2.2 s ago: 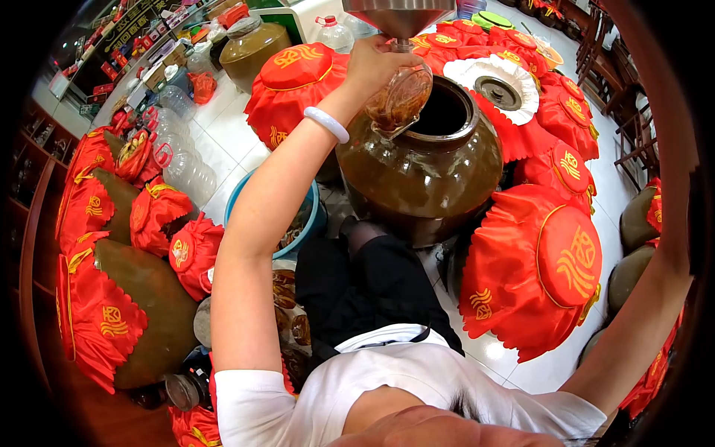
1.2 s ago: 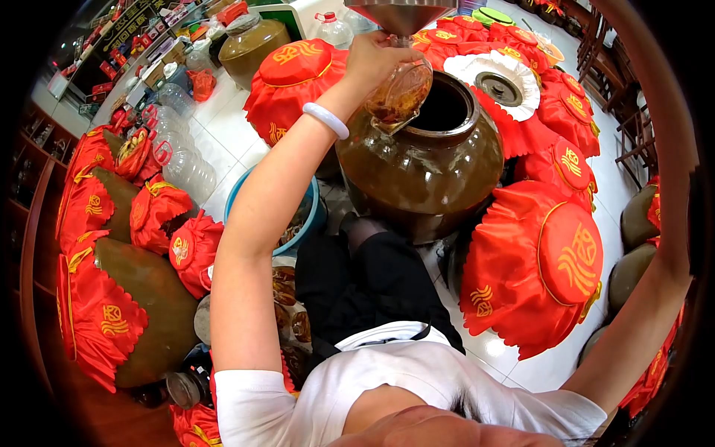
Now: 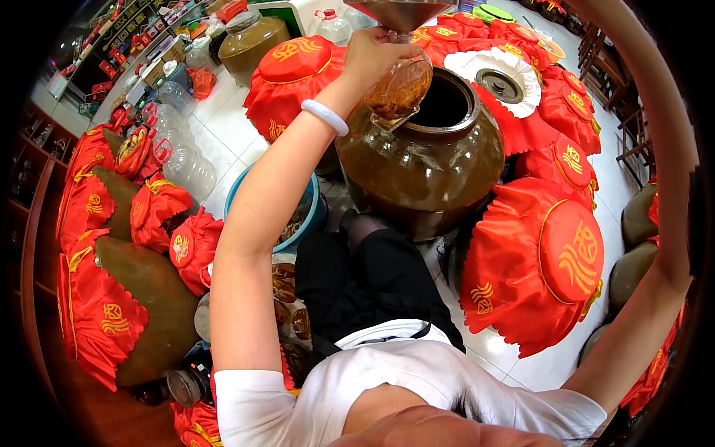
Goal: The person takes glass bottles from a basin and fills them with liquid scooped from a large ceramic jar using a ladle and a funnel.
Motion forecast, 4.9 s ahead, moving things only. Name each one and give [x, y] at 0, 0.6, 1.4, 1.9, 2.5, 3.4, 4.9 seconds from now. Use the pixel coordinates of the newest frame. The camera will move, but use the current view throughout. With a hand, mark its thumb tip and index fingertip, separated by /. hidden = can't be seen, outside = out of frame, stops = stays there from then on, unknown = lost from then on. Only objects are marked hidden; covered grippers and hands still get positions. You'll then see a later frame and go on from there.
steel funnel: [400, 11] [401, 12] [401, 13] [401, 15] [402, 16] [405, 17] [425, 11]
left hand: [417, 51]/[404, 44] [417, 50]/[403, 44] [416, 49]/[404, 44] [416, 50]/[403, 46] [414, 51]/[403, 44] [418, 50]/[408, 43] [431, 47]/[420, 46]
right hand: outside outside outside outside/[527, 2] [510, 23]/[523, 30] [524, 21]/[509, 17] outside/[524, 7]

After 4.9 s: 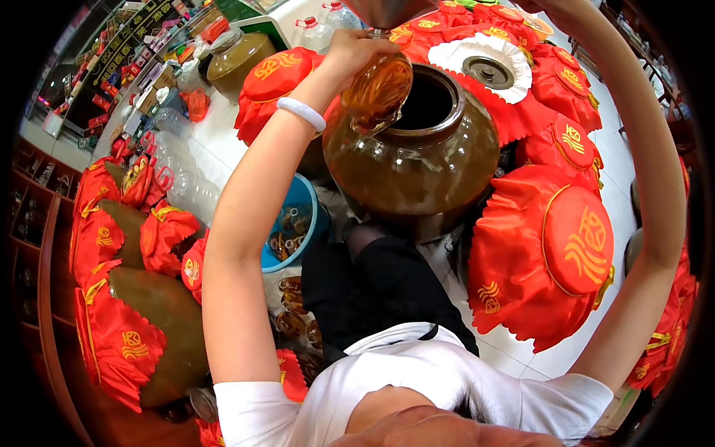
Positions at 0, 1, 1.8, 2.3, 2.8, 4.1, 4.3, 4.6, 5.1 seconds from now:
steel funnel: [385, 10] outside outside [422, 40] [427, 59] [432, 72] [432, 75] [434, 83] [434, 86]
red plastic ladle: hidden outside outside [414, 7] [423, 30] [427, 42] [427, 45] [429, 54] [429, 57]
left hand: [397, 47]/[388, 47] [394, 48]/[387, 48] [395, 47]/[389, 48] [398, 54]/[388, 46] [392, 76]/[380, 48] [387, 79]/[375, 50] [388, 79]/[374, 51] [383, 81]/[358, 51] [382, 85]/[360, 57]
right hand: outside [423, 10]/[437, 3] outside [450, 43]/[460, 30] [448, 70]/[466, 51] [456, 77]/[468, 59] [456, 82]/[466, 61] [457, 90]/[466, 66] [458, 90]/[469, 70]

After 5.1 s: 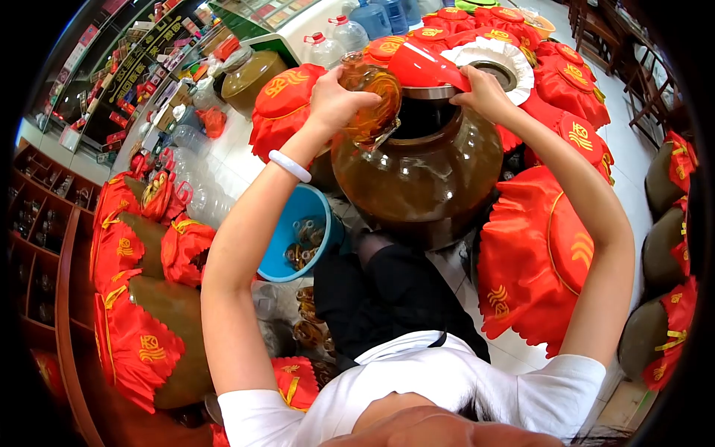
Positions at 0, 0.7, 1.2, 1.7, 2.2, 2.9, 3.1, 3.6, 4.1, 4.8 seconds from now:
steel funnel: [429, 95] [432, 96] [432, 101] [426, 82] [405, 65] [394, 47] [392, 45] [366, 39] [351, 42] [352, 44]
red plastic ladle: [422, 67] [425, 67] [427, 72] [422, 51] [394, 33] [369, 25] [364, 25] [354, 26] [418, 25] [435, 71]
left hand: [376, 98]/[356, 73] [377, 98]/[361, 69] [376, 101]/[360, 82] [375, 101]/[361, 81] [374, 101]/[349, 57] [374, 100]/[345, 50] [374, 98]/[349, 49] [382, 97]/[362, 54] [375, 98]/[356, 65] [375, 93]/[357, 61]
right hand: [452, 97]/[462, 76] [457, 101]/[466, 83] [459, 106]/[467, 85] [455, 91]/[465, 80] [432, 67]/[438, 54] [416, 38]/[410, 24] [411, 36]/[408, 26] [400, 24]/[397, 19] [446, 42]/[445, 35] [477, 80]/[458, 52]

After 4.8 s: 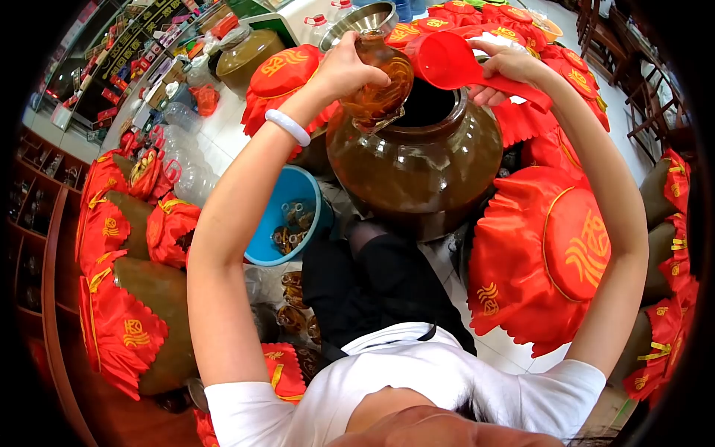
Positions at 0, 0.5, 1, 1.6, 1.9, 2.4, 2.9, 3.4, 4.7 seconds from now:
glass bottle: [378, 85] [377, 84] [377, 84] [381, 84] [383, 83] [394, 72] [399, 73] [395, 75] [394, 71]
steel funnel: [360, 25] [357, 25] [357, 24] [366, 21] [370, 21] [397, 16] [410, 22] [411, 26] [392, 11]
red plastic ladle: [445, 60] [439, 90] [440, 79] [438, 49] [445, 49] [466, 55] [471, 69] [462, 79] [456, 49]
left hand: [380, 77]/[363, 43] [380, 79]/[363, 45] [384, 78]/[360, 40] [387, 78]/[366, 40] [392, 78]/[370, 38] [408, 72]/[390, 31] [412, 73]/[403, 39] [408, 73]/[403, 42] [404, 66]/[377, 23]
right hand: [488, 74]/[470, 44] [470, 102]/[464, 79] [480, 72]/[459, 96] [434, 9]/[455, 18] [419, 3]/[443, 12] [451, 15]/[468, 28] [463, 30]/[472, 48] [465, 38]/[483, 63] [468, 10]/[471, 27]

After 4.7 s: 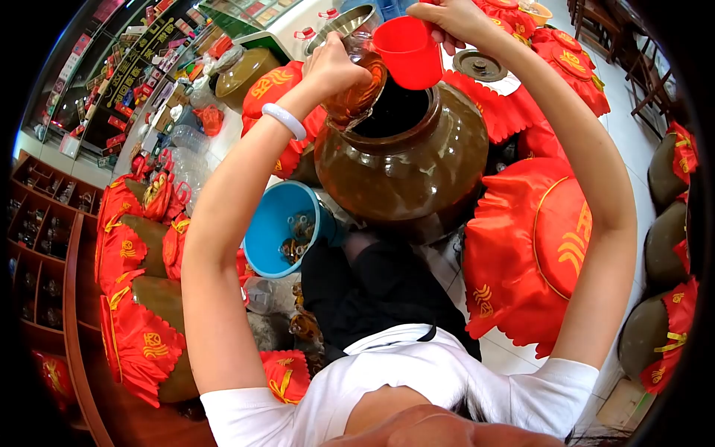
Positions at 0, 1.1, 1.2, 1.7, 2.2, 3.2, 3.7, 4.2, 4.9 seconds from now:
glass bottle: [356, 85] [352, 87] [351, 86] [350, 94] [354, 94] [331, 96] [330, 97] [288, 123] [270, 309]
steel funnel: [344, 26] [325, 25] [325, 24] [332, 30] [334, 35] [369, 42] [386, 39] [404, 35] [423, 33]
red plastic ladle: [409, 53] [408, 57] [409, 61] [398, 71] [394, 69] [399, 87] [405, 87] [418, 78] [435, 69]
left hand: [363, 79]/[335, 40] [357, 79]/[321, 51] [357, 79]/[320, 51] [355, 94]/[328, 55] [360, 99]/[337, 54] [326, 91]/[285, 53] [332, 85]/[283, 54] [281, 114]/[244, 83] [278, 311]/[257, 307]
right hand: [412, 9]/[421, 26] [408, 12]/[425, 29] [411, 17]/[430, 35] [368, 18]/[409, 50] [366, 20]/[388, 31] [409, 43]/[421, 55] [421, 39]/[430, 53] [436, 32]/[447, 46] [454, 23]/[462, 36]

